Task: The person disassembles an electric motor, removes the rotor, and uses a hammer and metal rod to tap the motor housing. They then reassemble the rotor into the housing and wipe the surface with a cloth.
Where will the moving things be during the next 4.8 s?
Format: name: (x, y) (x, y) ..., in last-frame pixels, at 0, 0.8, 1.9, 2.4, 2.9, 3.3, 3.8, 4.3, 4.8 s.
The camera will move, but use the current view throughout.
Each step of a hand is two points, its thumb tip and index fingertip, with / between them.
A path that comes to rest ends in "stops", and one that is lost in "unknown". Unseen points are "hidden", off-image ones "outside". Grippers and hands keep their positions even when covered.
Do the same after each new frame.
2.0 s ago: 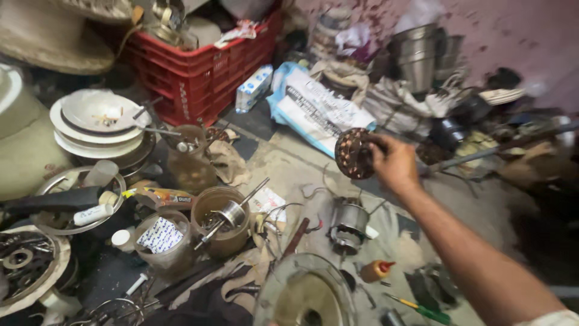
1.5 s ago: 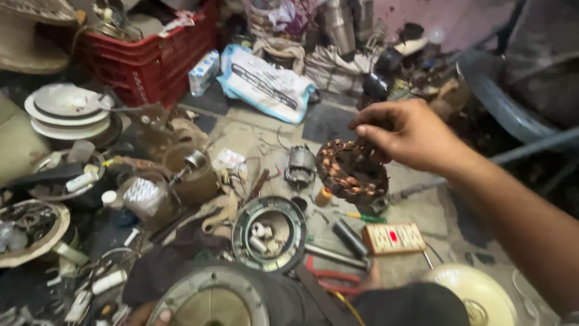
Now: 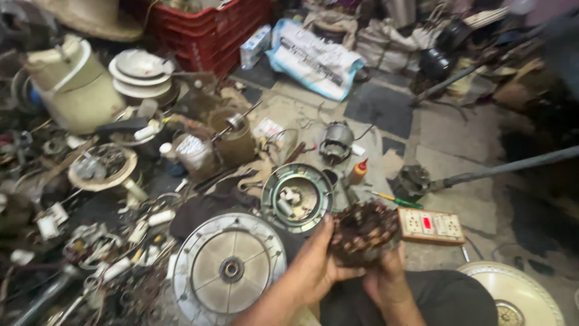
copper-wound motor core with shaft: (365, 233) (353, 240) (346, 234) (348, 226) (335, 222) (325, 211) (246, 152) (254, 152) (252, 153)
flat round motor cover plate: (230, 269) (278, 217) (317, 226) (332, 214) (315, 225) (315, 219) (239, 161) (248, 161) (247, 161)
brown motor housing with gold ring: (297, 197) (297, 197) (297, 197) (297, 197) (297, 197) (297, 197) (297, 191) (297, 188) (329, 203)
white cylindrical capacitor: (285, 207) (285, 207) (285, 207) (285, 207) (285, 207) (285, 207) (285, 207) (301, 211) (316, 214)
small off-white plastic connector pieces: (290, 196) (290, 196) (290, 196) (290, 196) (290, 196) (290, 196) (290, 196) (290, 196) (322, 197)
left hand: (329, 222)/(342, 215) (262, 236)/(254, 214) (291, 228)/(305, 213) (313, 224)/(326, 203) (290, 208)/(328, 212) (268, 201)/(305, 194) (221, 173)/(232, 155) (222, 169)/(236, 153) (222, 168)/(235, 151)
right hand: (388, 252)/(377, 211) (337, 274)/(372, 207) (322, 265)/(362, 201) (343, 238)/(357, 204) (317, 249)/(347, 193) (379, 197)/(376, 208) (330, 196)/(338, 186) (313, 194)/(327, 187) (350, 213)/(364, 214)

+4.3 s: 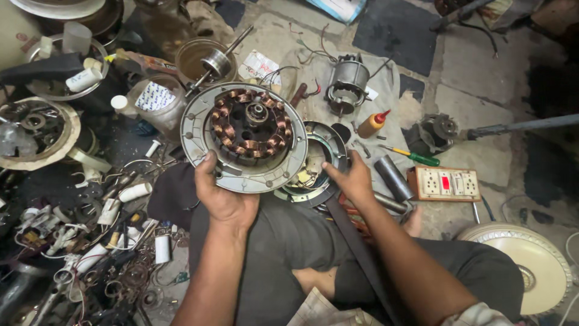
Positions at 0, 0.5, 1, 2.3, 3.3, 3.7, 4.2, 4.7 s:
copper-wound motor core with shaft: (252, 124) (249, 126) (261, 131) (273, 138) stops
flat round motor cover plate: (244, 139) (243, 140) (254, 143) (261, 148) stops
brown motor housing with gold ring: (309, 164) (347, 176) (379, 188) stops
white cylindrical capacitor: (310, 184) (328, 184) (360, 189) (358, 186) (373, 180) (357, 168) hidden hidden
small off-white plastic connector pieces: (305, 177) (341, 172) (378, 188) (419, 178) (382, 179) (365, 162) (331, 179) (301, 193)
handful of small screws: hidden hidden hidden hidden hidden hidden (380, 199) (368, 179)
left hand: (208, 154)/(224, 125) (208, 155)/(223, 124) (221, 156)/(234, 125) (231, 155)/(249, 131) stops
right hand: (325, 164)/(341, 152) (368, 182)/(383, 180) (397, 200)/(409, 205) (401, 171)/(400, 174) (366, 186)/(374, 173) (362, 165)/(356, 155) (321, 193)/(325, 175) (361, 187)/(363, 173)

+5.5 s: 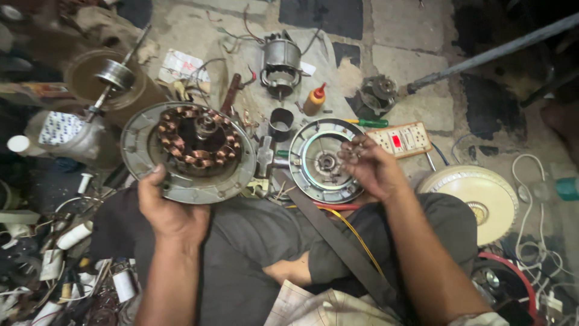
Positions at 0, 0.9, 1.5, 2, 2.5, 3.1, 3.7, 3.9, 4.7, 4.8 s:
copper-wound motor core with shaft: (199, 139) (200, 139) (195, 138) (175, 138) (188, 133) (206, 132) (252, 173) (239, 190) (225, 187) (226, 186)
flat round motor cover plate: (188, 153) (190, 152) (184, 152) (168, 154) (180, 150) (196, 146) (225, 175) (218, 187) (206, 187) (208, 188)
handful of small screws: (353, 152) (340, 170) (363, 151) (284, 133) (250, 98) (257, 105) stops
left hand: (157, 168)/(173, 139) (158, 168)/(176, 137) (155, 168)/(171, 138) (144, 179)/(149, 148) (154, 175)/(163, 150) (164, 168)/(180, 145) (202, 189)/(230, 160) (204, 170)/(237, 149) (224, 165)/(255, 153) (225, 164)/(255, 152)
right hand: (359, 148)/(354, 142) (335, 187)/(344, 174) (368, 137)/(357, 141) (285, 133)/(278, 126) (260, 105)/(251, 100) (287, 89)/(281, 85) (286, 139)/(256, 140) (292, 149)/(270, 150) (355, 160)/(371, 143) (356, 159)/(371, 147)

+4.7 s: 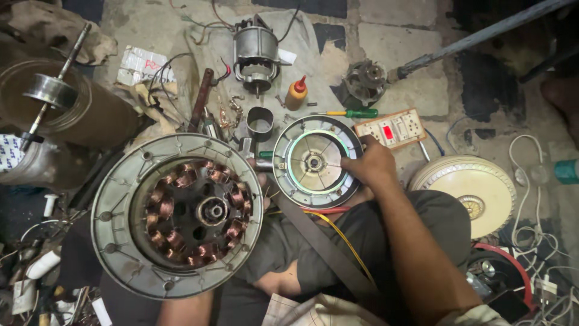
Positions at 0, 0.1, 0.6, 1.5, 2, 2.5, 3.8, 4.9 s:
copper-wound motor core with shaft: (199, 213) (201, 212) (192, 198) (186, 217) (204, 208) (234, 191) (261, 195) (259, 194)
flat round motor cover plate: (177, 216) (180, 217) (173, 210) (165, 222) (179, 218) (214, 201) (241, 197) (243, 197)
brown motor housing with gold ring: (318, 161) (317, 163) (367, 146) (474, 100) (363, 170) (284, 183) (282, 190) (281, 184)
left hand: (196, 189)/(230, 171) (197, 187)/(231, 169) (192, 171)/(224, 155) (203, 151)/(235, 140) (199, 177)/(227, 169) (198, 180)/(228, 174) (216, 185)/(226, 158) (219, 182)/(229, 157)
right hand: (343, 162)/(360, 142) (344, 160)/(360, 145) (404, 145)/(438, 110) outside/(507, 108) (376, 171)/(334, 159) (312, 171)/(282, 153) (285, 161)/(256, 156) (298, 159)/(264, 149)

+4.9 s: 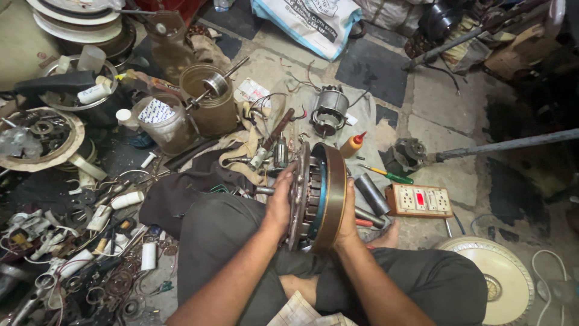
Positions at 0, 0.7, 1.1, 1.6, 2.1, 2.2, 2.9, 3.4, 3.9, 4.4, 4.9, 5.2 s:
flat round motor cover plate: (299, 196) (322, 203) (330, 203) (346, 219) (366, 225) (353, 220) (340, 222) (343, 221) (342, 219) hidden hidden hidden
brown motor housing with gold ring: (328, 197) (360, 206) (367, 210) (386, 231) (373, 233) (400, 247) (342, 228) (345, 225) (343, 222) hidden hidden hidden
steel-handled hammer: (369, 217) (369, 217) (369, 217) (369, 217) (369, 217) (369, 217) (369, 217) (369, 217) (343, 201) (329, 193) (320, 188) (322, 191)
left hand: (288, 177)/(298, 164) (307, 178)/(303, 163) (316, 179)/(311, 164) (340, 190)/(332, 174) (310, 198)/(329, 201) (310, 201)/(325, 203) (318, 207)/(303, 187) (313, 200)/(306, 183) (316, 196)/(304, 177) unknown
right hand: (351, 179)/(327, 166) (334, 186)/(316, 177) (346, 195)/(324, 186) (369, 207)/(341, 194) (385, 217)/(355, 201) (395, 218)/(363, 203) (391, 218)/(379, 208) (394, 218)/(376, 208) (383, 230)/(393, 211) (376, 216)/(358, 191) (348, 210)/(350, 195) (321, 208)/(325, 192)

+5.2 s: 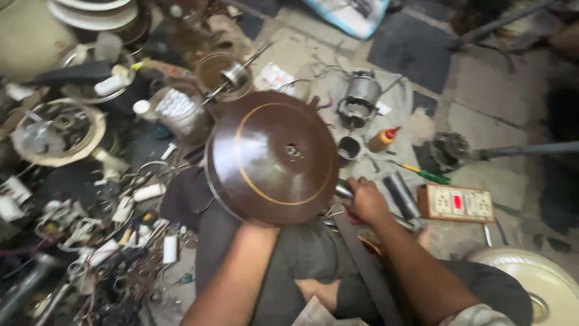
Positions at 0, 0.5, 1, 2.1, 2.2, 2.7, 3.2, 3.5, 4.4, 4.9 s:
steel-handled hammer: (344, 190) (375, 178) (377, 134) (326, 143) (356, 122) (363, 104) (387, 102) (362, 117) (377, 110) (427, 106)
right hand: (342, 204)/(347, 186) (374, 197)/(385, 182) (370, 186)/(375, 147) (333, 185)/(340, 164) (351, 173)/(357, 153) (353, 160)/(361, 135) (357, 171)/(369, 153) (358, 169)/(376, 160) (367, 163)/(378, 134) (375, 175)/(390, 161)

